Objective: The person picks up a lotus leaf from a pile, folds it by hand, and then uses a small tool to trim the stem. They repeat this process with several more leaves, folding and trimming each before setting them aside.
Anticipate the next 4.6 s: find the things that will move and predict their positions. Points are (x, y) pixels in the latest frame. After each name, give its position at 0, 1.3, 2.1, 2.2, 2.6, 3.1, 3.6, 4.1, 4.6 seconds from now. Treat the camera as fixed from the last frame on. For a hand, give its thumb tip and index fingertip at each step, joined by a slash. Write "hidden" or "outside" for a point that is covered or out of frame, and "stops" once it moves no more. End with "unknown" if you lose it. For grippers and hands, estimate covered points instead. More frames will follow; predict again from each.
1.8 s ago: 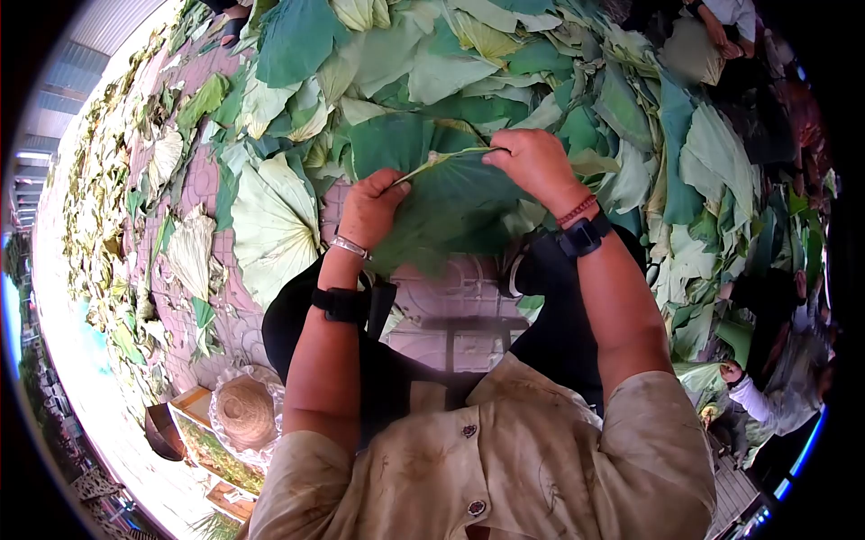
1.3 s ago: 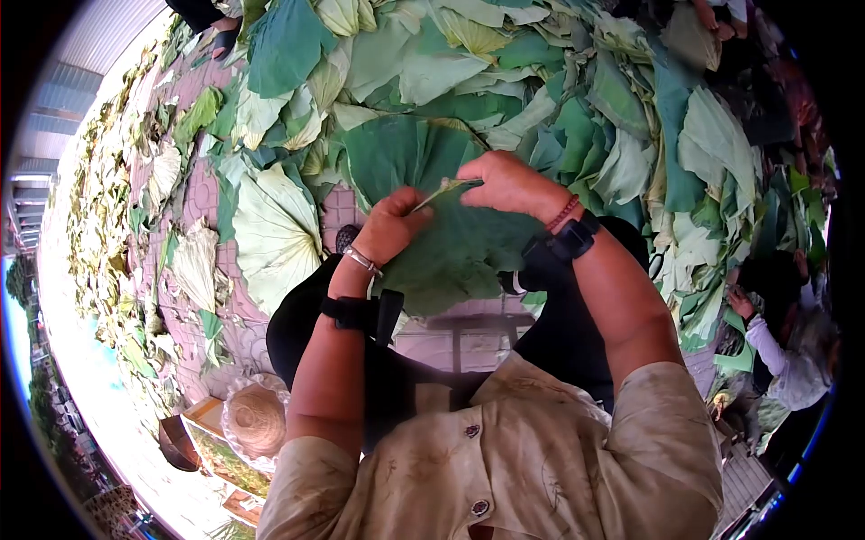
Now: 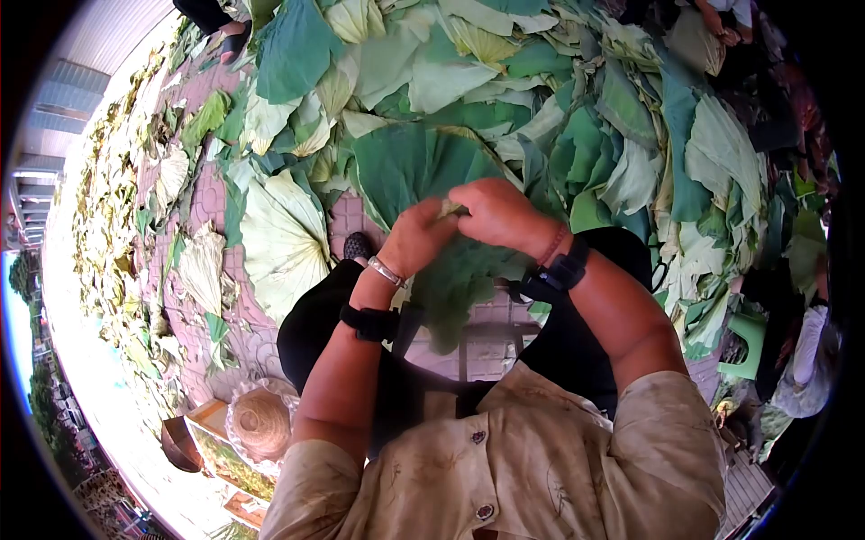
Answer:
green lotus leaf with pale underside: (457, 277) (454, 292) (462, 269) (463, 267) (490, 251) (470, 260) (455, 249) (452, 233) (451, 240)
left hand: (450, 220)/(449, 219) (454, 257)/(464, 261) (431, 202)/(444, 211) (431, 201)/(443, 208) (449, 214)/(441, 193) (435, 223)/(432, 213) (414, 191)/(405, 174) (416, 199)/(415, 184) (415, 193)/(415, 182)
right hand: (457, 217)/(464, 211) (475, 270)/(470, 263) (482, 224)/(477, 214) (481, 225)/(476, 215) (483, 206)/(479, 198) (474, 164)/(486, 149) (454, 209)/(465, 212) (458, 183)/(470, 191) (460, 174)/(470, 185)

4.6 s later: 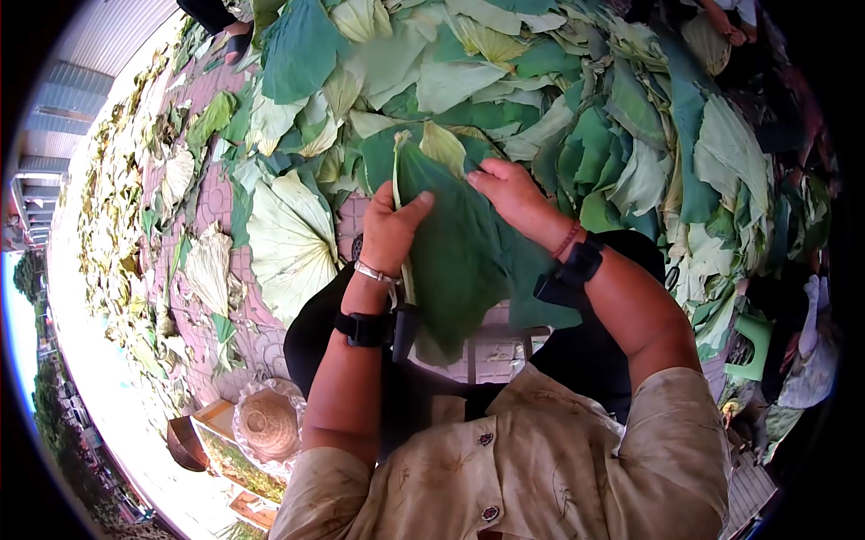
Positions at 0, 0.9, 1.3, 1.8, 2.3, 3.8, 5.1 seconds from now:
green lotus leaf with pale underside: (462, 243) (449, 242) (441, 240) (433, 238) (424, 232) (482, 186) (730, 148)
left hand: (426, 196)/(426, 184) (400, 186)/(407, 174) (393, 183)/(398, 170) (385, 182)/(390, 172) (359, 178)/(367, 168) (419, 178)/(445, 161) (474, 169)/(474, 172)
right hand: (471, 176)/(481, 187) (474, 184)/(482, 190) (476, 182)/(478, 178) (483, 195)/(477, 179) (489, 178)/(486, 162) (453, 227)/(455, 204) (786, 128)/(792, 114)

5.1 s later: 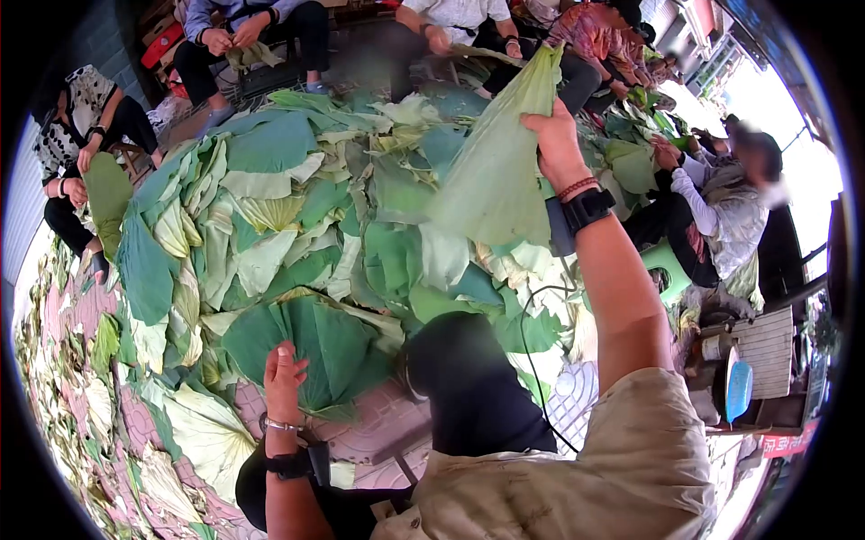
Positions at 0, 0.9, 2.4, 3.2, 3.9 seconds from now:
green lotus leaf with pale underside: (500, 169) (443, 145) (364, 164) stops
dark green lotus leaf: (308, 348) (308, 348) (259, 369) (193, 440) (234, 442)
left hand: (281, 347)/(291, 343) (315, 356)/(310, 352) (351, 422)/(336, 412) (241, 368)/(247, 358) (272, 377)/(271, 376)
right hand: (523, 116)/(527, 93) (453, 83)/(452, 53) (324, 372)/(324, 372) (288, 383)/(278, 377) (288, 355)/(274, 340)

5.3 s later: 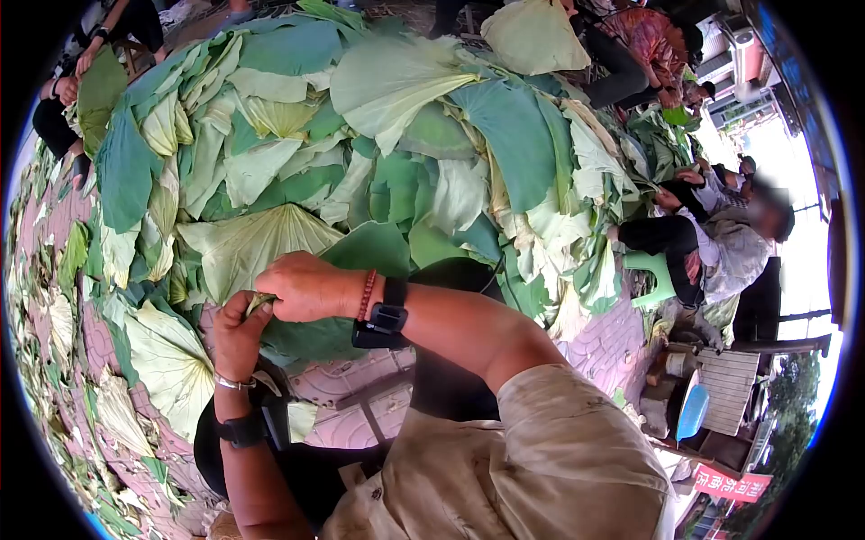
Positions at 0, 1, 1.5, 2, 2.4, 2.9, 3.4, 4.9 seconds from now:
dark green lotus leaf: (338, 297) (325, 303) (326, 341) (329, 358) (338, 360) (333, 364) (302, 344) (316, 353)
left hand: (268, 305)/(269, 304) (268, 310)/(266, 311) (266, 311)/(260, 322) (263, 314)/(262, 326) (263, 323)/(262, 336) (255, 313)/(259, 325) (267, 323)/(267, 318) (244, 327)/(246, 323)
right hand: (278, 306)/(279, 295) (273, 312)/(276, 304) (278, 314)/(281, 305) (276, 320)/(275, 311) (279, 334)/(272, 324) (275, 321)/(273, 314) (276, 300)/(273, 293) (287, 271)/(279, 261)

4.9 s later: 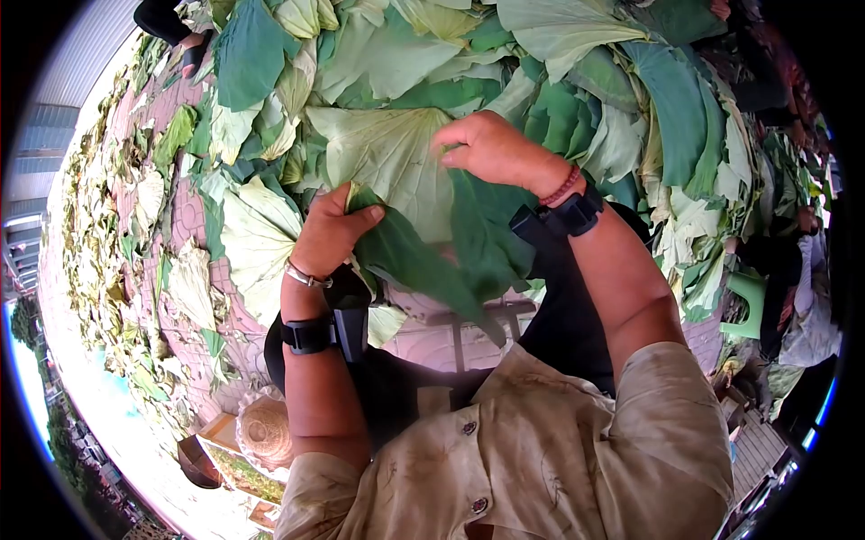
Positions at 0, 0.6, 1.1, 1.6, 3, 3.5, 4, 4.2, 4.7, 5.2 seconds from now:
dark green lotus leaf: (453, 256) (415, 189) (338, 140) (273, 161) (429, 230) (434, 175) (712, 70) (733, 110) hidden hidden
left hand: (379, 211)/(381, 207) (256, 198)/(261, 200) (211, 221)/(218, 220) (236, 197)/(232, 199) (370, 171)/(366, 160) (378, 153)/(376, 146) (431, 180)/(415, 158) (431, 189)/(417, 168) (424, 230)/(409, 214) (422, 243)/(409, 232)
right hand: (446, 162)/(437, 150) (541, 71)/(546, 66) (577, 52)/(581, 44) (522, 88)/(514, 72) (403, 188)/(404, 152) (442, 139)/(440, 115) (755, 125)/(763, 104) (758, 142)/(759, 134) (462, 119)/(464, 122) (481, 175)/(489, 169)

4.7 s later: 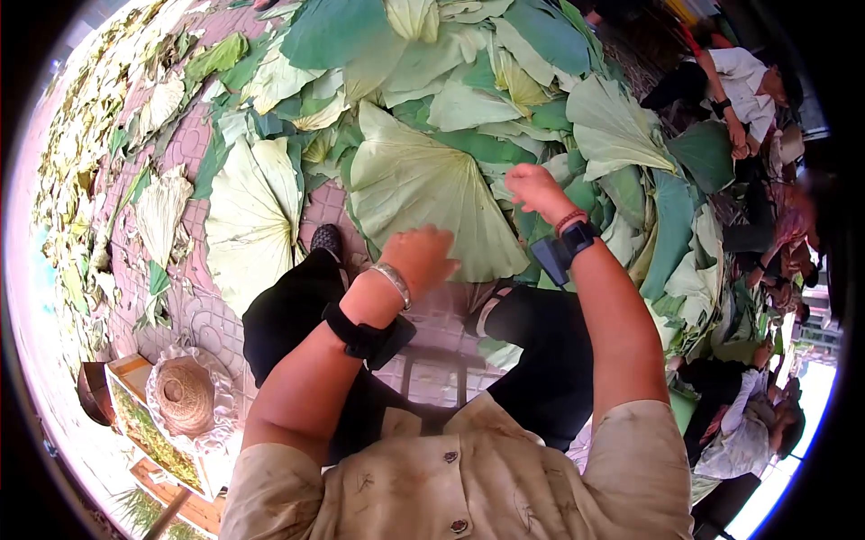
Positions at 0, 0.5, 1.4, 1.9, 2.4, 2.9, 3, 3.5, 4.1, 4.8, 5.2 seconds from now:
pale yellow-green lotus leaf: (430, 196) (430, 196) (426, 174) (449, 184) (495, 197) (480, 211) (479, 215) (451, 201) (458, 191) (470, 176) (465, 180)
left hand: (451, 263)/(442, 243) (444, 274)/(434, 259) (411, 165)/(423, 177) (411, 196)/(416, 175) (427, 243)/(438, 229) (397, 223)/(404, 189) (397, 207)/(387, 171) (466, 333)/(472, 245) (451, 214)/(447, 211) (475, 218)/(475, 210) (492, 226)/(493, 201)
right hand: (511, 181)/(509, 184) (487, 232)/(494, 229) (491, 246)/(471, 228) (479, 281)/(477, 258) (575, 223)/(594, 162) (574, 236)/(582, 230) (565, 234)/(576, 230) (472, 202)/(477, 208) (495, 206)/(491, 176) (497, 208)/(523, 163) (503, 209)/(533, 170)

